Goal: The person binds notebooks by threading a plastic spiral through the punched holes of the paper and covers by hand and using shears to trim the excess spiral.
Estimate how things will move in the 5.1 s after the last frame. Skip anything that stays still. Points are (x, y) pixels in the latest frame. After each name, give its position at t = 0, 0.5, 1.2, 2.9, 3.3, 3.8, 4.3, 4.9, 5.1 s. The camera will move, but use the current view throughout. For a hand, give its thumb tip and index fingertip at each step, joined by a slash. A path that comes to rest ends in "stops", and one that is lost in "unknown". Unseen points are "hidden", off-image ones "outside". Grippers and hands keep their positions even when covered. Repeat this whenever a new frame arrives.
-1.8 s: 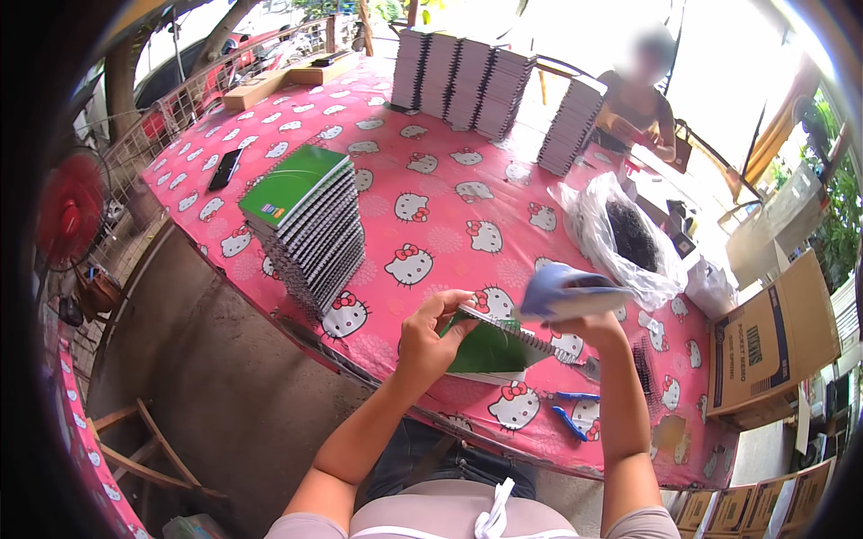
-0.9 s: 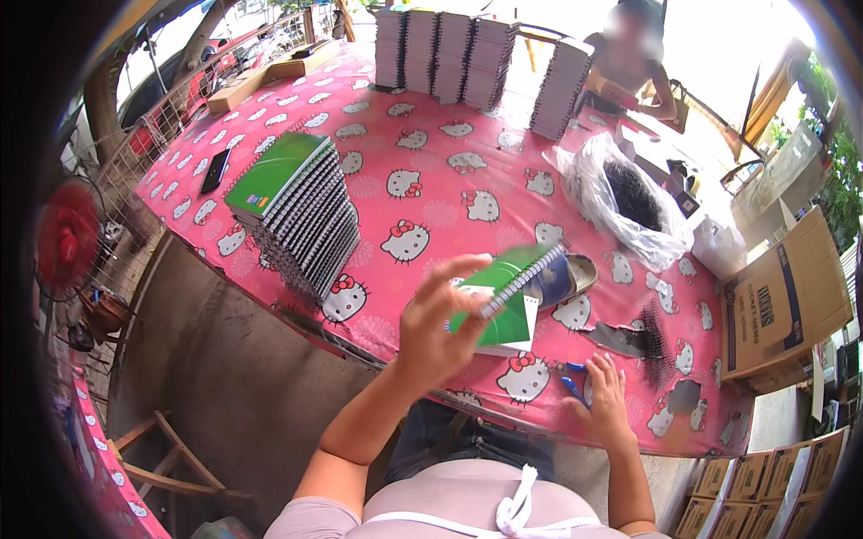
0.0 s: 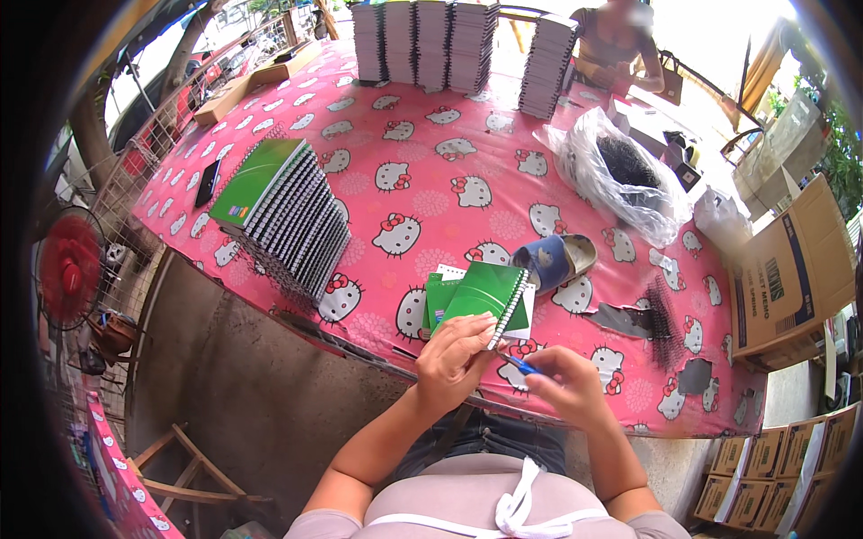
blue-handled cutters: (520, 364) (596, 368) stops
green notebook: (485, 302) (478, 292) (262, 171) (255, 179) stops
green notebook: (441, 300) (441, 300) (441, 300) (468, 300) (492, 299) (482, 286) (481, 299) (477, 299) (472, 303)
black plastic spiral: hidden hidden hidden hidden hidden (657, 293) (552, 297) (547, 306) (540, 312)
left hand: (495, 344)/(494, 331) (490, 314)/(495, 294) (195, 186)/(235, 180) unknown
right hand: (529, 378)/(535, 356) (552, 344)/(581, 308) (293, 139)/(304, 122) (486, 308)/(507, 292) (492, 312)/(510, 291) (659, 300)/(666, 297) (561, 311)/(557, 291) (536, 314)/(529, 292) (525, 315)/(531, 302)

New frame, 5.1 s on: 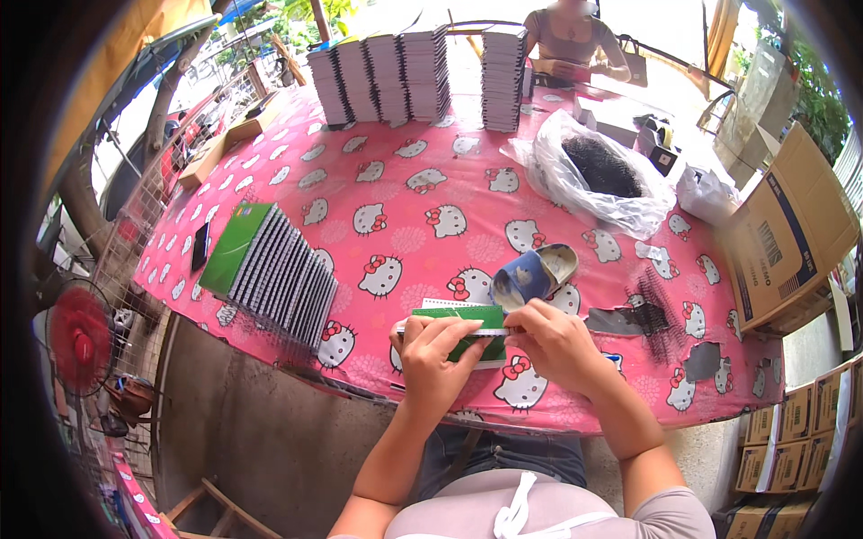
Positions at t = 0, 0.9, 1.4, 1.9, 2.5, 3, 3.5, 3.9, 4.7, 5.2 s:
blue slipper: (534, 275) (622, 270) (510, 286) (519, 254) (533, 280) stops
blue-handled cutters: (612, 360) (612, 360) (612, 360) (612, 360) (534, 388) (490, 398) (473, 401) (562, 361) (595, 364) (595, 364)
green notebook: (453, 334) (467, 335) (470, 338) (469, 334) (453, 328) (459, 334) (458, 331) (292, 230) (229, 248) (229, 248)
green notebook: hidden hidden hidden hidden (414, 336) (414, 336) (414, 336) (414, 336) (470, 320) (455, 338)
black plastic spiral: (523, 331) (546, 336) (515, 337) (475, 315) (477, 331) (485, 330) (480, 327) hidden hidden hidden
left hand: (483, 343)/(477, 323) (495, 340)/(482, 306) (460, 336)/(443, 308) (437, 329)/(429, 311) (479, 361)/(464, 355) (473, 365)/(467, 355) (470, 364)/(464, 355) (241, 271)/(238, 290) (380, 330)/(362, 299) (435, 338)/(410, 297)
right hand: (509, 336)/(513, 323) (562, 288)/(562, 260) (531, 303)/(519, 264) (544, 276)/(544, 252) (543, 393)/(552, 360) (508, 399)/(510, 372) (500, 399)/(501, 371) (565, 365)/(574, 341) (516, 317)/(529, 306) (506, 331)/(514, 313)

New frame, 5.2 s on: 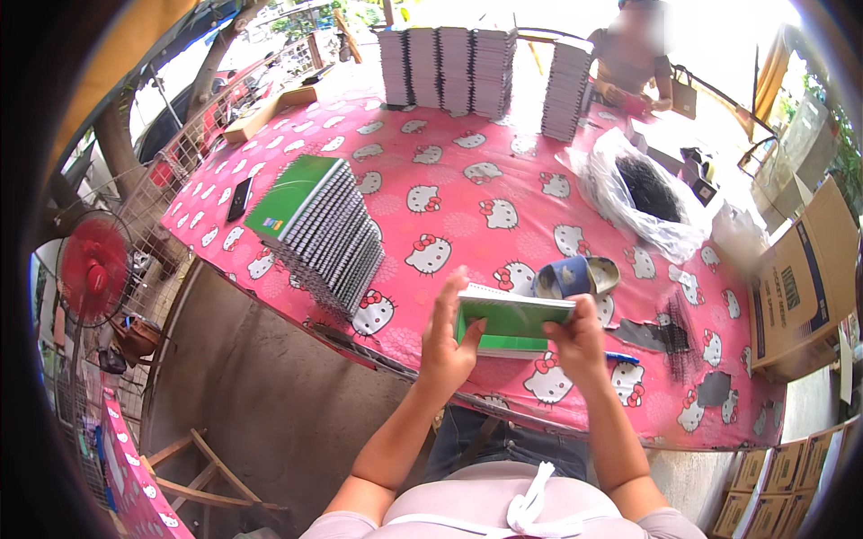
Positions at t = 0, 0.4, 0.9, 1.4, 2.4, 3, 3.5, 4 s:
blue slipper: (577, 278) (577, 278) (577, 278) (577, 278) (576, 292) (536, 271) (584, 277) (584, 277)
blue-handled cutters: (619, 358) (619, 358) (619, 358) (619, 358) (619, 358) (619, 358) (619, 358) (553, 373)
green notebook: (514, 315) (512, 314) (518, 315) (513, 317) (531, 321) (516, 319) (510, 307) (513, 317)
black plastic spiral: hidden (592, 320) (576, 318) (569, 327) (575, 331) (539, 314) (534, 297) (535, 324)
left hand: (478, 320)/(463, 276) (526, 327)/(523, 315) (535, 328)/(530, 310) (529, 330)/(530, 311) (537, 328)/(533, 293) (488, 305)/(481, 283) (507, 319)/(499, 308) (521, 359)/(519, 348)
right hand: (544, 325)/(555, 308) (581, 328)/(589, 312) (578, 331)/(578, 313) (556, 334)/(562, 317) (593, 312)/(588, 289) (558, 287)/(554, 266) (596, 333)/(616, 296) (548, 391)/(557, 357)

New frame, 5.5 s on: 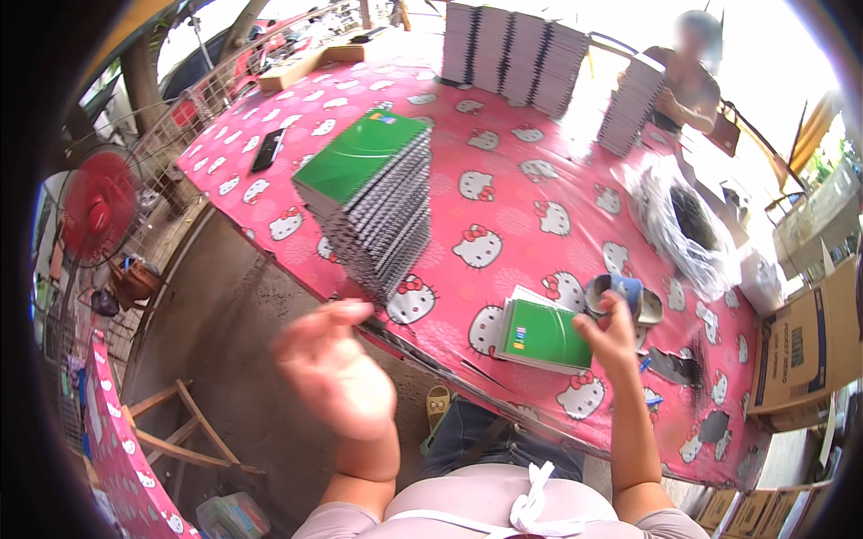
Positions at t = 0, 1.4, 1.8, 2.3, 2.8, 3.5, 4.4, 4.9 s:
green notebook: (546, 333) (559, 319) (557, 323) (560, 325) (573, 332) (580, 340) (565, 328) (561, 331)
black plastic spiral: hidden (695, 345) (611, 340) (611, 341) (626, 358) (614, 353) (586, 330) (576, 332)
left hand: (332, 357)/(321, 292) (575, 335)/(576, 321) (578, 335)/(578, 320) (577, 337)/(581, 320) (579, 343)/(581, 324) (579, 345)/(578, 319) (572, 327)/(574, 315) (566, 335)/(569, 321)
right hand: (571, 317)/(591, 297) (694, 357)/(703, 356) (607, 349)/(612, 330) (598, 342)/(606, 330) (631, 322)/(648, 295) (626, 330)/(628, 299) (554, 354)/(615, 279) (556, 377)/(605, 305)

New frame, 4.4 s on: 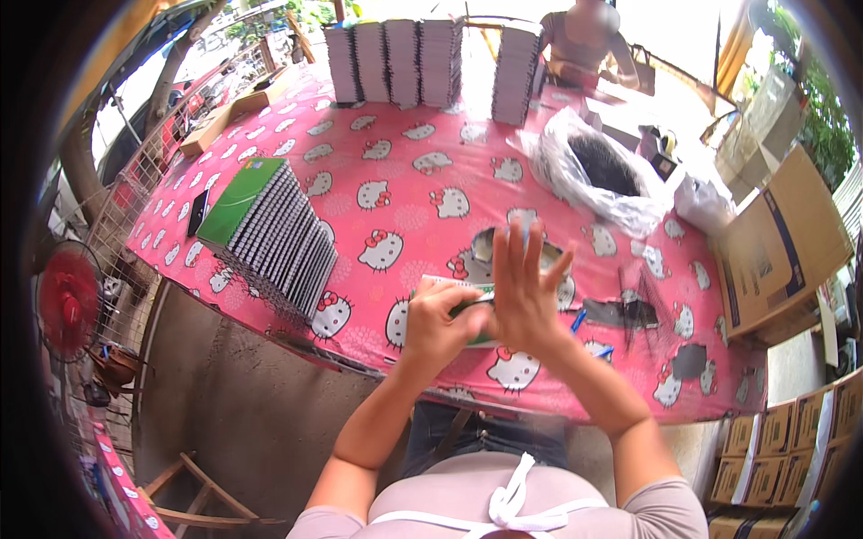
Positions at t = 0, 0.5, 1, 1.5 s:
left hand: (476, 299)/(472, 287) (471, 308)/(467, 294) (468, 312)/(467, 292) (468, 317)/(468, 303)
right hand: (459, 330)/(503, 240) (465, 352)/(499, 268) (517, 309)/(520, 297) (501, 318)/(505, 297)

